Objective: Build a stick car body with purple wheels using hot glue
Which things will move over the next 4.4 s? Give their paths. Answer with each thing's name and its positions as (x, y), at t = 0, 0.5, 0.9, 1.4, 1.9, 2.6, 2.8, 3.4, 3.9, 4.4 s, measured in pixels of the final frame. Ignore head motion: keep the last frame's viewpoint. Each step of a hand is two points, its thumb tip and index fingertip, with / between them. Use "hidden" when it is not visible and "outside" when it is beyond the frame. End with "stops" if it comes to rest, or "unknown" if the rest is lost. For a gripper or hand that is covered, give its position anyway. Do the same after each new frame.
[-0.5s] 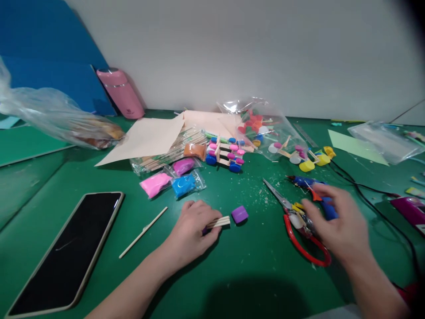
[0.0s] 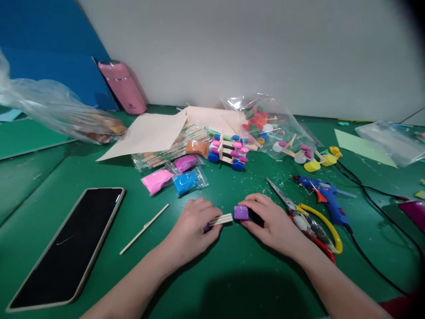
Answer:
left hand: (219, 222)/(224, 225) (220, 222)/(223, 225) (219, 221)/(222, 223) (219, 222)/(222, 225) (219, 222)/(221, 226) (219, 222)/(222, 225) (219, 222)/(222, 225) (207, 234)/(212, 212) (199, 229)/(206, 214) (201, 227)/(208, 221)

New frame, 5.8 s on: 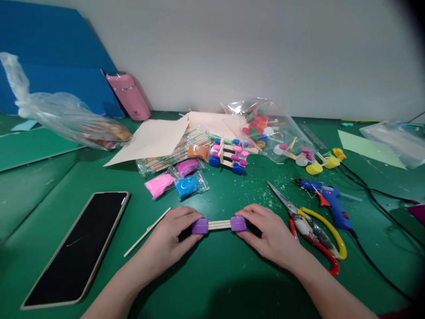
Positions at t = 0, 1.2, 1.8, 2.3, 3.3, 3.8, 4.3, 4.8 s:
wooden stick bundle with purple end: (212, 226) (212, 226) (224, 226) stops
left hand: (203, 232)/(208, 226) (203, 236)/(209, 214) (224, 233)/(232, 221) (222, 226)/(228, 226) stops
right hand: (240, 230)/(234, 221) (242, 234)/(235, 211) (243, 234)/(236, 214) (242, 231)/(236, 218) (242, 231)/(235, 221) stops

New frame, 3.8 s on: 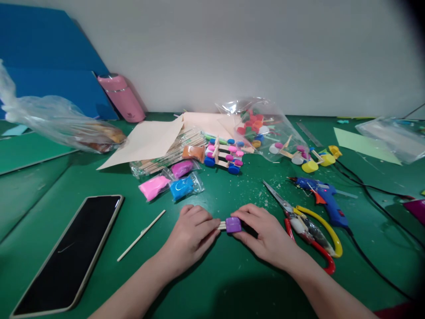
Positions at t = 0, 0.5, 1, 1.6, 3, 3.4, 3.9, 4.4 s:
wooden stick bundle with purple end: (221, 226) (220, 226) (219, 226) (208, 229) (204, 230) stops
left hand: (217, 229)/(223, 227) (216, 230)/(222, 228) (215, 229)/(221, 227) (215, 239)/(215, 212) (194, 238)/(200, 230) stops
right hand: (236, 232)/(230, 223) (236, 233)/(228, 222) (234, 233)/(227, 222) (235, 239)/(229, 209) (232, 235)/(227, 226) stops

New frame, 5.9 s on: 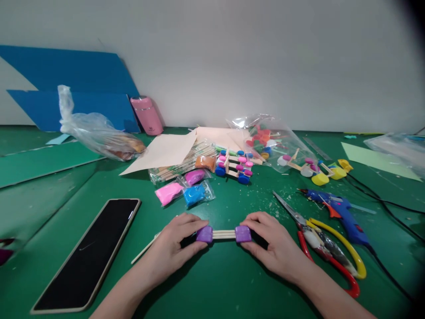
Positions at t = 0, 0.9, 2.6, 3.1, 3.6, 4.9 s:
single wooden stick: (153, 242) (153, 242) (157, 236) (161, 231) (154, 240) (154, 240)
left hand: (206, 241)/(213, 228) (206, 242)/(213, 229) (152, 210)/(164, 206) (165, 215)/(174, 213) (203, 249)/(204, 218) (207, 242)/(213, 228)

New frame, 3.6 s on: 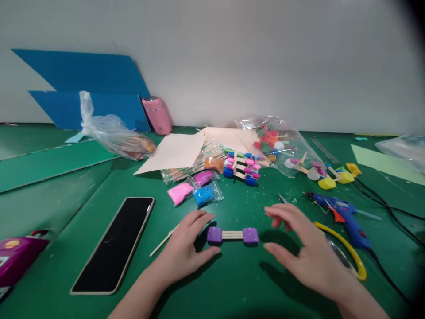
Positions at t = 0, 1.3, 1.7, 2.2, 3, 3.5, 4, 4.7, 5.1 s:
left hand: (214, 246)/(215, 218) (218, 240)/(223, 228) (218, 240)/(224, 228) (218, 241)/(223, 228) (217, 243)/(220, 221) (215, 237)/(219, 229) (215, 237)/(220, 226) (177, 238)/(174, 226) (168, 242)/(168, 250)
right hand: (268, 249)/(262, 219) (253, 242)/(248, 235) (253, 243)/(248, 236) (253, 243)/(249, 236) (253, 249)/(248, 220) (256, 240)/(251, 216) (254, 241)/(249, 217) (267, 238)/(261, 216) (259, 248)/(251, 220)

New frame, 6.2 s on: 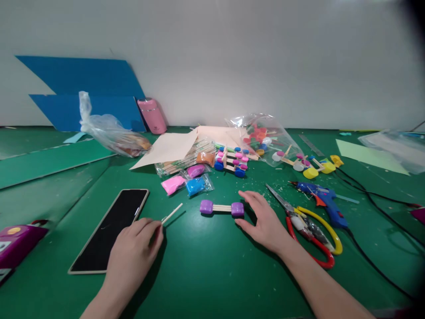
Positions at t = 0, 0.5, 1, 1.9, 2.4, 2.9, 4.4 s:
single wooden stick: (164, 221) (236, 245) (239, 235) (236, 226) (231, 226) (231, 235) (219, 192)
left hand: (163, 230)/(162, 228) (238, 246)/(234, 256) (243, 227)/(250, 237) (239, 226)/(242, 235) (236, 222)/(239, 232) (232, 224)/(237, 234) (214, 215)/(217, 199)
right hand: (240, 218)/(239, 193) (249, 217)/(241, 207) (245, 216)/(240, 208) (246, 214)/(241, 203) (247, 212)/(242, 202) (243, 217)/(232, 207) (217, 199)/(212, 200)

